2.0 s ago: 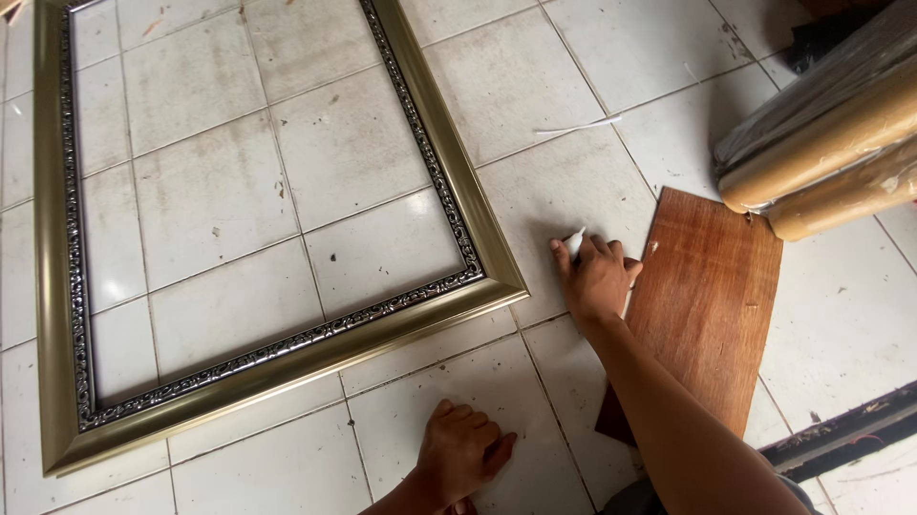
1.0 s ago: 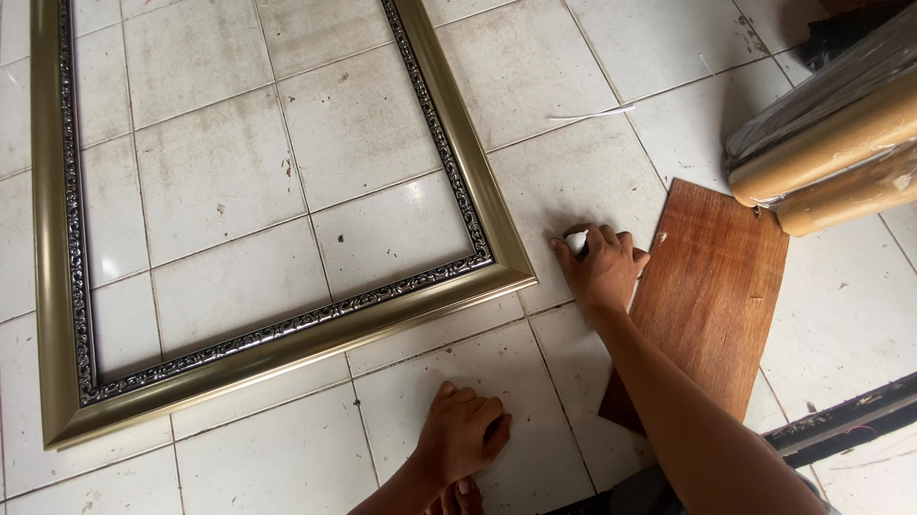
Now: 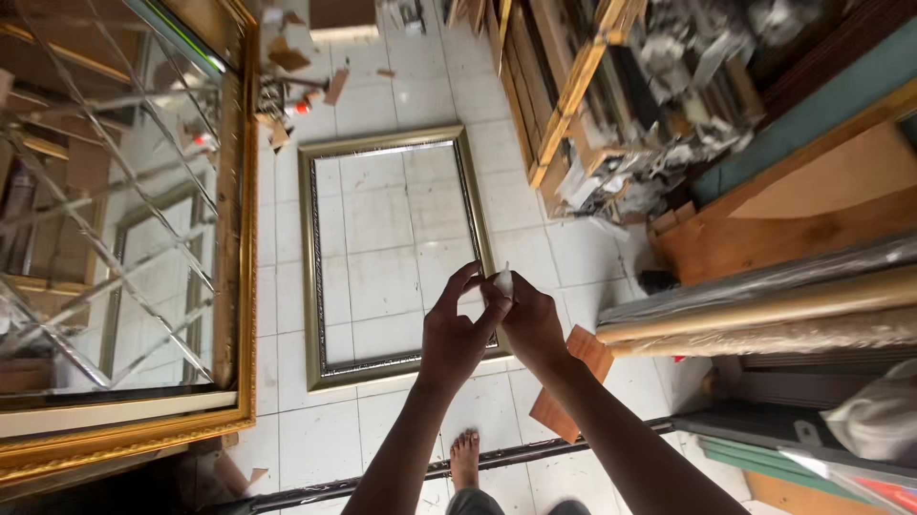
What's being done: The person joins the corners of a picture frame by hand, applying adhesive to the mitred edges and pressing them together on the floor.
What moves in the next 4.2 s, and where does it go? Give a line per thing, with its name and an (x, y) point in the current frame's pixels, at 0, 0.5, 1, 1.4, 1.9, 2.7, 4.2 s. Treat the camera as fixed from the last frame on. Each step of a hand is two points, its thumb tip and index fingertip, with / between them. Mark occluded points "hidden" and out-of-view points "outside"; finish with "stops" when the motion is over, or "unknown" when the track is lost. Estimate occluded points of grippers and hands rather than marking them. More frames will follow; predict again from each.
small white glue bottle: (503, 283) (451, 119) outside outside outside outside outside
left hand: (507, 302)/(477, 266) (464, 127)/(444, 107) outside outside outside outside outside
right hand: (485, 285)/(488, 302) (454, 133)/(448, 145) outside outside outside outside outside

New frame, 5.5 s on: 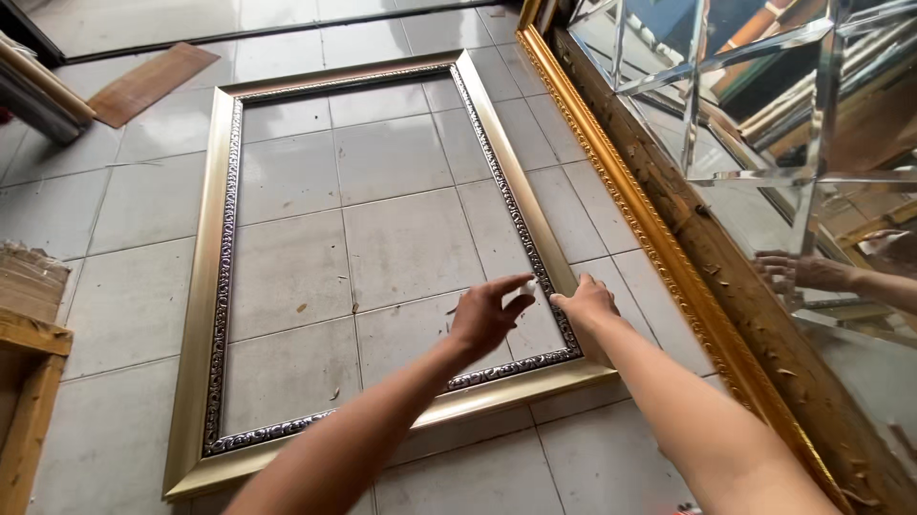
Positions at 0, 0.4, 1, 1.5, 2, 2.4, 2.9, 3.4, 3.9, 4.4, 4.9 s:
small white glue bottle: (526, 289) (456, 292) (407, 231) (409, 245) (418, 267) (421, 280) (417, 284) (420, 285) (468, 307) (521, 500) outside
gold picture frame with ornate silver trim: (372, 236) (371, 232) (376, 237) (367, 227) (363, 227) (365, 231) (364, 232) (365, 234) (353, 248) (349, 257) (346, 262)
left hand: (533, 299)/(534, 277) (466, 304)/(462, 283) (415, 244)/(411, 225) (418, 258)/(415, 241) (424, 279)/(419, 261) (426, 291)/(422, 274) (423, 295)/(421, 277) (425, 297)/(422, 279) (478, 317)/(473, 298) (528, 505)/(529, 488) (502, 456)/(503, 389)
right hand: (555, 298)/(582, 279) (538, 305)/(573, 281) (545, 303)/(572, 269) (543, 296)/(572, 264) (538, 306)/(569, 274) (565, 304)/(577, 300) (534, 312)/(574, 282) (538, 315)/(577, 287) (536, 325)/(563, 314) (525, 335)/(558, 296) (521, 344)/(556, 298)

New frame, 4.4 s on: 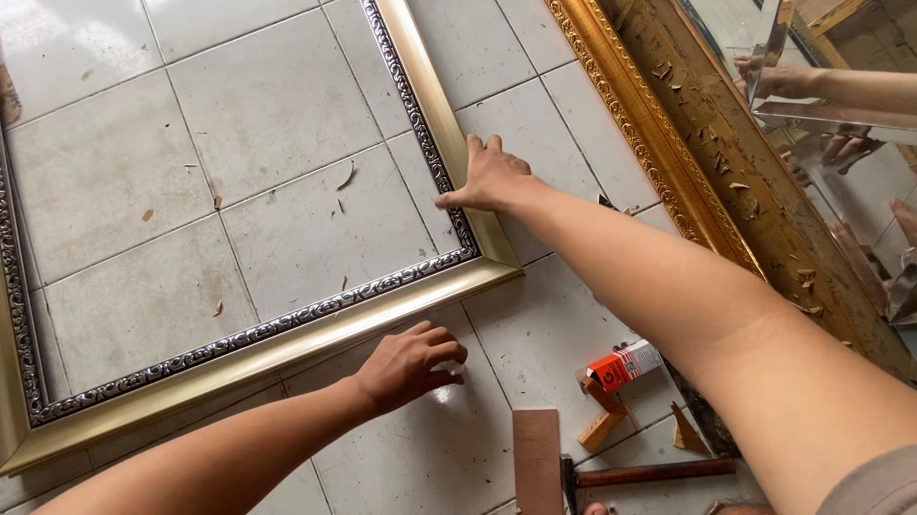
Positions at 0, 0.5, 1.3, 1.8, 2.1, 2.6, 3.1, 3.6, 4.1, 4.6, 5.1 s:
small white glue bottle: (453, 373) (448, 394) (448, 394) (448, 394) (448, 394) (448, 394) (448, 394) (448, 394) (440, 396) (503, 314) (547, 196)
left hand: (459, 377)/(458, 362) (430, 334)/(419, 264) (427, 322)/(409, 270) (424, 322)/(405, 268) (456, 308)/(419, 260) (513, 283)/(520, 210) (498, 287)/(519, 243) (446, 323)/(429, 264) (371, 297)/(367, 272) (358, 295)/(358, 271) (488, 317)/(450, 256)
right hand: (437, 196)/(475, 140) (437, 208)/(475, 143) (440, 206)/(481, 146) (463, 180)/(482, 179) (482, 161)/(494, 197) (508, 179)/(508, 189) (508, 184)/(510, 196) (466, 213)/(494, 214) (477, 404)/(450, 407) (497, 334)/(487, 310) (540, 204)/(546, 194)

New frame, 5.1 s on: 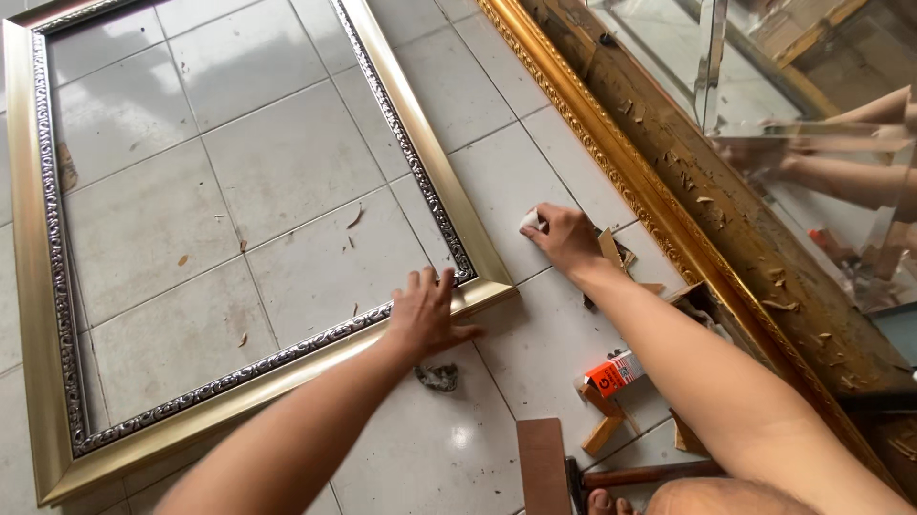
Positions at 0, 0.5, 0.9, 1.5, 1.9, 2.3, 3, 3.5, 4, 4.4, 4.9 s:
small white glue bottle: (532, 222) (532, 225) (529, 224) (565, 242) (563, 294) (558, 287) (546, 294) (549, 312) stops
gold picture frame with ornate silver trim: (234, 197) (237, 198) (238, 201) (246, 198) (250, 202) (252, 204) (251, 203) (248, 202) stops
left hand: (484, 333)/(447, 280) (491, 313)/(465, 284) (491, 314)/(476, 264) (489, 312)/(502, 256) (486, 318)/(500, 262) (487, 319)/(501, 263) (484, 321)/(498, 256) stops
right hand: (526, 230)/(531, 221) (535, 234)/(543, 205) (557, 231)/(578, 213) (555, 248)/(555, 244) (560, 299)/(559, 289) (555, 293)/(548, 274) (549, 301)/(546, 286) (548, 317)/(552, 310) stops

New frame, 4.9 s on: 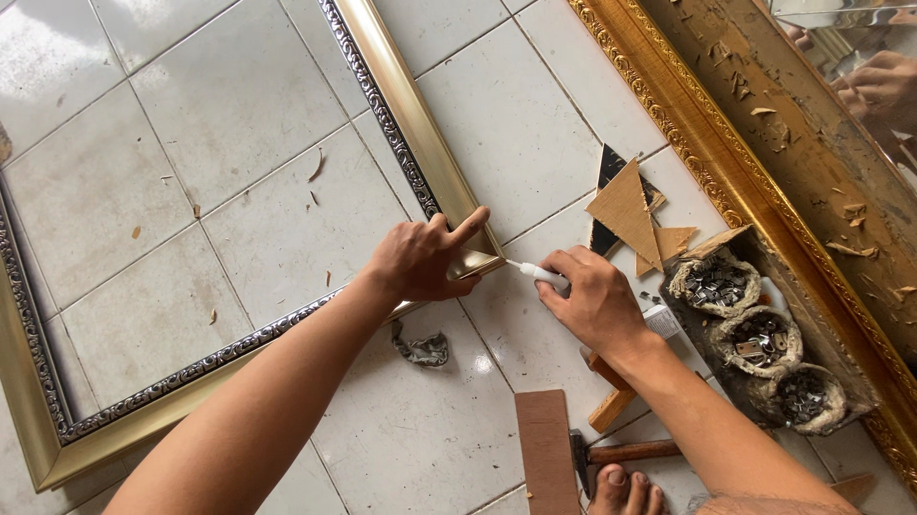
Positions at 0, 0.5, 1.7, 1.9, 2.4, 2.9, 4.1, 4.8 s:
small white glue bottle: (540, 273) (540, 273) (539, 274) (537, 274) (537, 275) (536, 274) (533, 272) (544, 180)
right hand: (539, 281)/(545, 273) (540, 280)/(544, 274) (534, 282)/(545, 279) (535, 279)/(543, 277) (534, 278)/(542, 277) (536, 277)/(542, 277) (535, 276)/(536, 273) (541, 188)/(544, 166)

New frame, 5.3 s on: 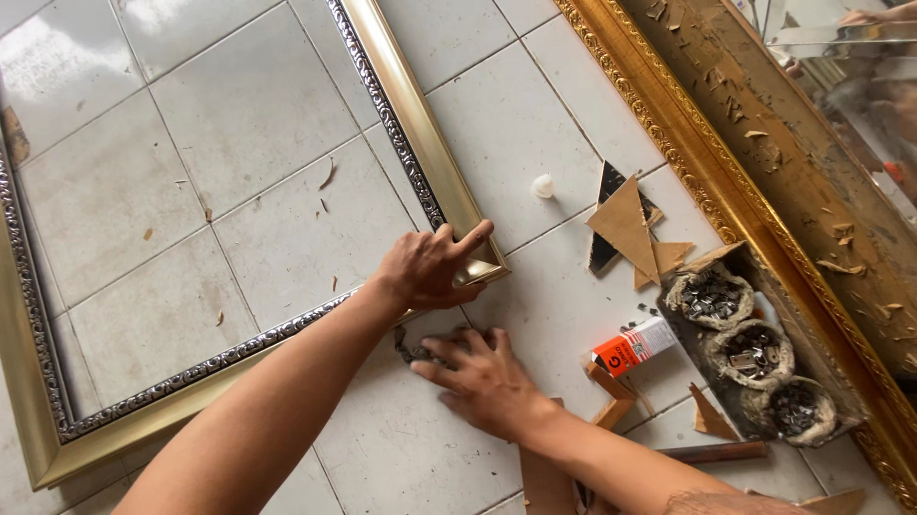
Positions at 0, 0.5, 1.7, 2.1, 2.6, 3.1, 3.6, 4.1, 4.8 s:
crumpled dark grey rag: (421, 352) (545, 275) (519, 292) (520, 293) (527, 294) (528, 293) (529, 293) (529, 292) (524, 285)
left hand: (481, 289)/(486, 225) (478, 288)/(489, 224) (478, 289)/(489, 224) (478, 288)/(488, 225) (476, 289)/(487, 225) (477, 289)/(487, 224) (476, 289)/(487, 224) (479, 305)/(466, 206) (495, 304)/(499, 243)
right hand: (444, 392)/(417, 365) (515, 280)/(535, 277) (496, 295)/(507, 251) (500, 293)/(510, 252) (528, 285)/(518, 266) (528, 284)/(515, 271) (529, 284)/(514, 272) (528, 284)/(515, 270) (529, 282)/(514, 261)

